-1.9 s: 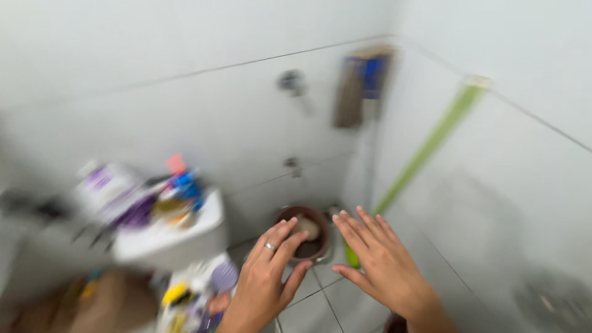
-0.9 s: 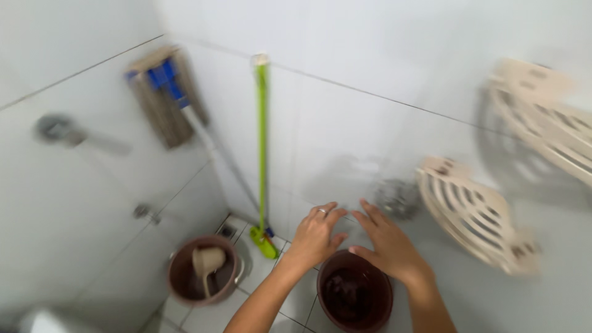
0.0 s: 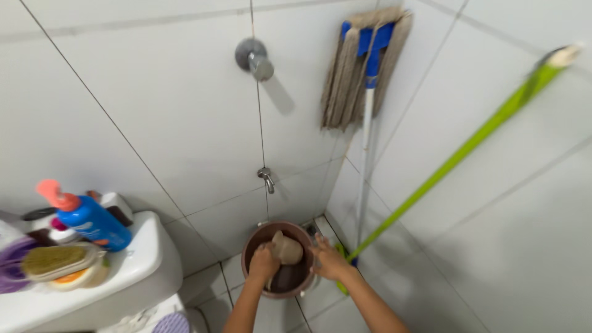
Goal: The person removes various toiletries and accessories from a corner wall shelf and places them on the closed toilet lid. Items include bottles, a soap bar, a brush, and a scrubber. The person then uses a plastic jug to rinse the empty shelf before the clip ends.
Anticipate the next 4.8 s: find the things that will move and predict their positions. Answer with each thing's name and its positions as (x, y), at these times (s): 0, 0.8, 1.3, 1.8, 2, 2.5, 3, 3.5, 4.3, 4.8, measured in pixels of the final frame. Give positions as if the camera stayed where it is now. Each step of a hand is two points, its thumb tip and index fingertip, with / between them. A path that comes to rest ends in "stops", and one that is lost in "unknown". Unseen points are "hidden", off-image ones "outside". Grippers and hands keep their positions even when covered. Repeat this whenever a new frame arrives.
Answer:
beige plastic water dipper: (288, 250) (284, 250) (286, 255) (285, 246) (279, 241) (364, 245) outside hidden hidden hidden
left hand: (277, 257)/(274, 240) (286, 254)/(287, 257) (288, 277)/(288, 276) (289, 272)/(286, 268) (283, 278)/(281, 272) (322, 313)/(336, 278) outside unknown
right hand: (312, 272)/(309, 245) (300, 265)/(300, 251) (302, 264)/(303, 248) (300, 276)/(298, 264) (306, 268)/(305, 258) (400, 286)/(398, 276) outside outside outside outside

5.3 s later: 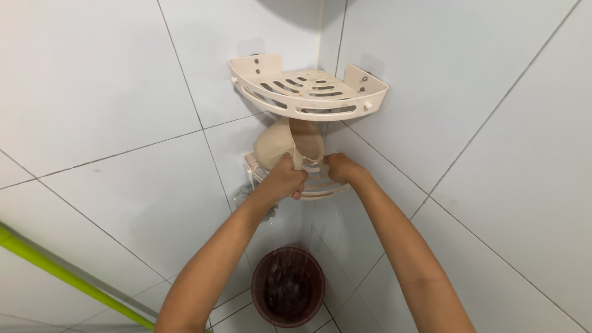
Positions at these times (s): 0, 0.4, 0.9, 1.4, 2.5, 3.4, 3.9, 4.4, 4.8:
beige plastic water dipper: (290, 144) (294, 146) (284, 157) (259, 182) (235, 193) (237, 195) (243, 196) (251, 196) (250, 196)
left hand: (306, 173)/(305, 166) (298, 169)/(300, 168) (276, 178)/(282, 170) (248, 192)/(246, 172) (228, 157)/(226, 163) (235, 159)/(231, 165) (246, 160)/(240, 165) (255, 159)/(248, 163) (263, 159)/(247, 164)
right hand: (336, 173)/(324, 160) (305, 167)/(302, 152) (290, 162)/(289, 161) (261, 195)/(258, 189) (253, 189)/(254, 178) (267, 189)/(268, 173) (272, 183)/(279, 168) (275, 200)/(271, 171) (292, 205)/(295, 165)

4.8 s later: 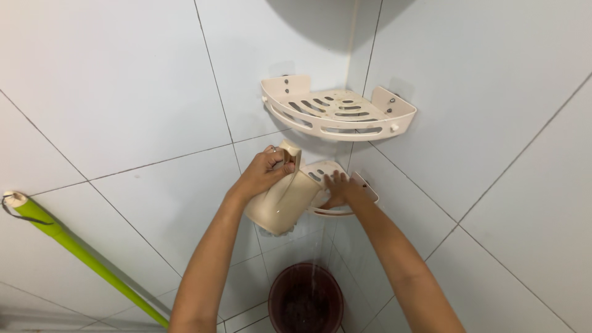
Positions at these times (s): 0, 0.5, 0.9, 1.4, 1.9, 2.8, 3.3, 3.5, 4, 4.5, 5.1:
beige plastic water dipper: (283, 201) (284, 202) (324, 203) (294, 205) (303, 198) (320, 209) (293, 210) (285, 220) (272, 206) (246, 224) (163, 137)
left hand: (298, 166)/(282, 171) (305, 170)/(298, 172) (335, 169)/(334, 168) (306, 172)/(302, 170) (326, 173)/(315, 170) (347, 197)/(340, 188) (285, 186)/(285, 182) (274, 196)/(272, 195) (161, 208)/(204, 206) (155, 245)/(177, 255) (63, 204)/(77, 228)
right hand: (320, 214)/(326, 175) (313, 206)/(328, 181) (344, 207)/(350, 199) (334, 189)/(327, 185) (322, 178)/(318, 182) (343, 198)/(341, 187) (325, 216)/(322, 182) (311, 232)/(304, 212) (299, 232)/(300, 221) (278, 241)/(275, 234) (259, 161)/(253, 150)

